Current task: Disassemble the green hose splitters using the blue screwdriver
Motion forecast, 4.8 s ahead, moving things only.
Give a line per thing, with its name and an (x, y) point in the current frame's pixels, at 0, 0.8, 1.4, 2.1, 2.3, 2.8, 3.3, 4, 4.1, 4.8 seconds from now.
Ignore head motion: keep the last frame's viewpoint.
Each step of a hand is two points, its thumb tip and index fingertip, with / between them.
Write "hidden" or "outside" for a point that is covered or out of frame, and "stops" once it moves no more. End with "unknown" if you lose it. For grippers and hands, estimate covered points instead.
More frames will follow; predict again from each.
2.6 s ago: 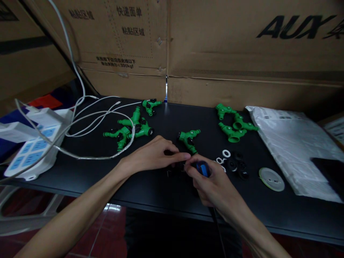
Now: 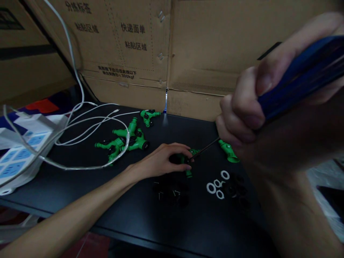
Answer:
blue-handled screwdriver: (266, 109) hidden (227, 92) (237, 88) (237, 86) (232, 97) (235, 95) (228, 91) (229, 90) (226, 98)
green Y hose splitter: (187, 159) (187, 159) (193, 155) (193, 152) (191, 149) (196, 154) stops
left hand: (191, 170)/(194, 163) (193, 168)/(193, 167) (193, 163)/(199, 164) (200, 160)/(202, 158) (201, 155)/(199, 143) (201, 157)/(203, 153) (194, 151)/(195, 155) (196, 151)/(195, 152) (194, 150)/(197, 152) (199, 152)/(198, 152)

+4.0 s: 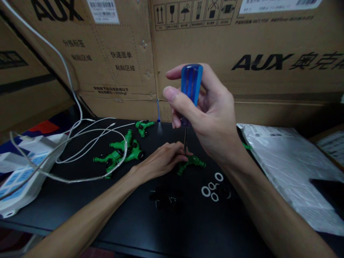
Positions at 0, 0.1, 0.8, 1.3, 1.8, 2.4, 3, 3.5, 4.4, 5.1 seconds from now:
blue-handled screwdriver: (188, 111) (188, 111) (190, 116) (193, 115) (193, 115) (195, 114) (193, 115) (197, 114) (239, 142) (211, 190)
green Y hose splitter: (190, 162) (190, 161) (189, 160) (190, 160) (190, 159) (189, 159) (187, 158) (188, 158) (183, 160) (181, 159)
left hand: (187, 157)/(187, 158) (185, 156)/(189, 158) (190, 158)/(189, 158) (189, 154)/(191, 156) (191, 153)/(191, 150) (193, 153)/(190, 152) (196, 155)/(192, 151) (194, 152)/(192, 149) (188, 157)/(193, 158) (184, 170)/(182, 174)
right hand: (161, 82)/(170, 78) (162, 82)/(168, 80) (163, 86)/(171, 87) (162, 88)/(170, 85) (162, 88)/(176, 81) (169, 80)/(178, 83) (170, 80)/(178, 84) (169, 78)/(179, 82) (200, 129)/(208, 133) (183, 175)/(187, 175)

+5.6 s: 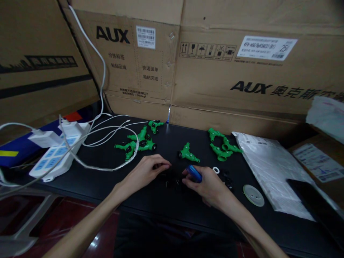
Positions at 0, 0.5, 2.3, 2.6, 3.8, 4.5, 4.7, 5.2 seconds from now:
blue-handled screwdriver: (200, 181) (213, 162) (275, 197) (270, 190) stops
green Y hose splitter: (187, 154) (187, 154) (190, 153) (201, 145) (198, 149) (195, 150) (189, 155) (190, 155)
black threaded adapter ring: (180, 155) (180, 155) (183, 150) (191, 143) (187, 149) (182, 144) (181, 138) (189, 143)
left hand: (169, 166)/(172, 168) (175, 158)/(176, 151) (185, 156)/(184, 148) (193, 151)/(193, 141) (188, 138)/(190, 144) (183, 140)/(186, 141) (181, 133)/(184, 139) (190, 141)/(191, 145)
right hand: (183, 180)/(183, 176) (199, 159)/(200, 160) (281, 204)/(277, 211) (242, 159)/(231, 152) (190, 146)/(190, 154) (187, 153)/(191, 153) (186, 153)/(187, 159) (191, 148)/(194, 137)

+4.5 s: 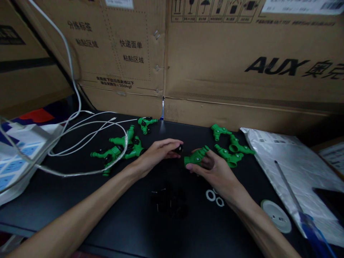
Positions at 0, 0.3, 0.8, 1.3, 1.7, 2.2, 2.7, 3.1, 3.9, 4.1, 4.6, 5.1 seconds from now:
green Y hose splitter: (197, 159) (188, 165) (190, 168) (189, 167) (197, 153) (197, 156) (205, 151) (210, 149) (198, 164) (198, 165) (204, 161) (204, 161)
black threaded adapter ring: (179, 149) (177, 142) (187, 151) (173, 158) hidden hidden hidden hidden (175, 160) (174, 159) (199, 164) (205, 161)
white washer: hidden hidden hidden hidden (194, 153) (194, 158) (194, 163) (205, 189) (211, 190) stops
left hand: (181, 145)/(184, 144) (176, 135)/(181, 143) (188, 149)/(190, 152) (179, 166)/(178, 156) (191, 164)/(197, 156) (194, 163)/(191, 162) (194, 166)/(193, 166) (206, 187)/(208, 181) (183, 151)/(181, 154) (176, 166)/(179, 152) (196, 172)/(205, 157) (196, 168)/(202, 161)
right hand: (185, 163)/(191, 162) (185, 162)/(186, 168) (191, 158)/(194, 141) (189, 175)/(189, 166) (193, 159)/(195, 160) (193, 161)/(198, 162) (203, 156)/(205, 157) (208, 154)/(209, 155) (202, 169)/(199, 161) (202, 170)/(200, 162) (203, 165)/(199, 164) (204, 168)/(205, 160)

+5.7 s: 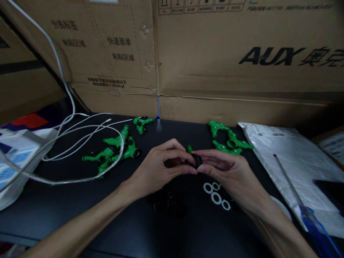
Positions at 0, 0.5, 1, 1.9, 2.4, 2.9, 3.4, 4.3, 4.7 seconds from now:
black threaded adapter ring: (197, 161) (192, 160) (188, 155) (189, 156) (189, 160) (189, 161) (189, 159) (192, 159) (194, 164)
round green-rimmed pin badge: (279, 209) (279, 209) (280, 212) (257, 168) (216, 159) (217, 166) (216, 165) (226, 161) (222, 162)
left hand: (195, 170)/(196, 165) (194, 165)/(195, 153) (193, 163)/(190, 148) (190, 167)/(198, 147) (190, 167)/(191, 156) (187, 165)/(197, 153) (185, 162)/(196, 152) (193, 167)/(201, 150) (197, 174)/(202, 158)
right hand: (194, 167)/(192, 154) (194, 173)/(194, 149) (305, 228)/(290, 210) (236, 168)/(237, 170) (200, 164)/(204, 171) (206, 169)/(200, 171) (204, 168)/(198, 168) (208, 161)/(207, 164) (205, 164)/(205, 169)

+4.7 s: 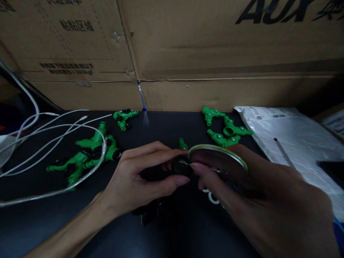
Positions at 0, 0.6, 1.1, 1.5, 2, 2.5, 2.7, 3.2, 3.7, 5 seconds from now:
round green-rimmed pin badge: (218, 162) (219, 163) (218, 161) (218, 161) (215, 162) (208, 165) (207, 167) (203, 166) (214, 161) (218, 162)
left hand: (187, 178)/(192, 157) (184, 178)/(191, 159) (186, 178)/(195, 163) (186, 181)/(192, 162) (191, 181)/(193, 166) (186, 177)/(190, 167) (187, 178)/(190, 170) (183, 173)/(189, 169) (188, 175)/(193, 164) (190, 180)/(199, 169)
right hand: (195, 166)/(196, 173) (201, 169)/(211, 186) (198, 168)/(201, 173) (197, 167)/(202, 175) (201, 166)/(205, 178) (197, 170)/(197, 174) (198, 173)/(197, 180) (195, 171)/(195, 177) (200, 168)/(197, 171) (202, 168)/(217, 183)

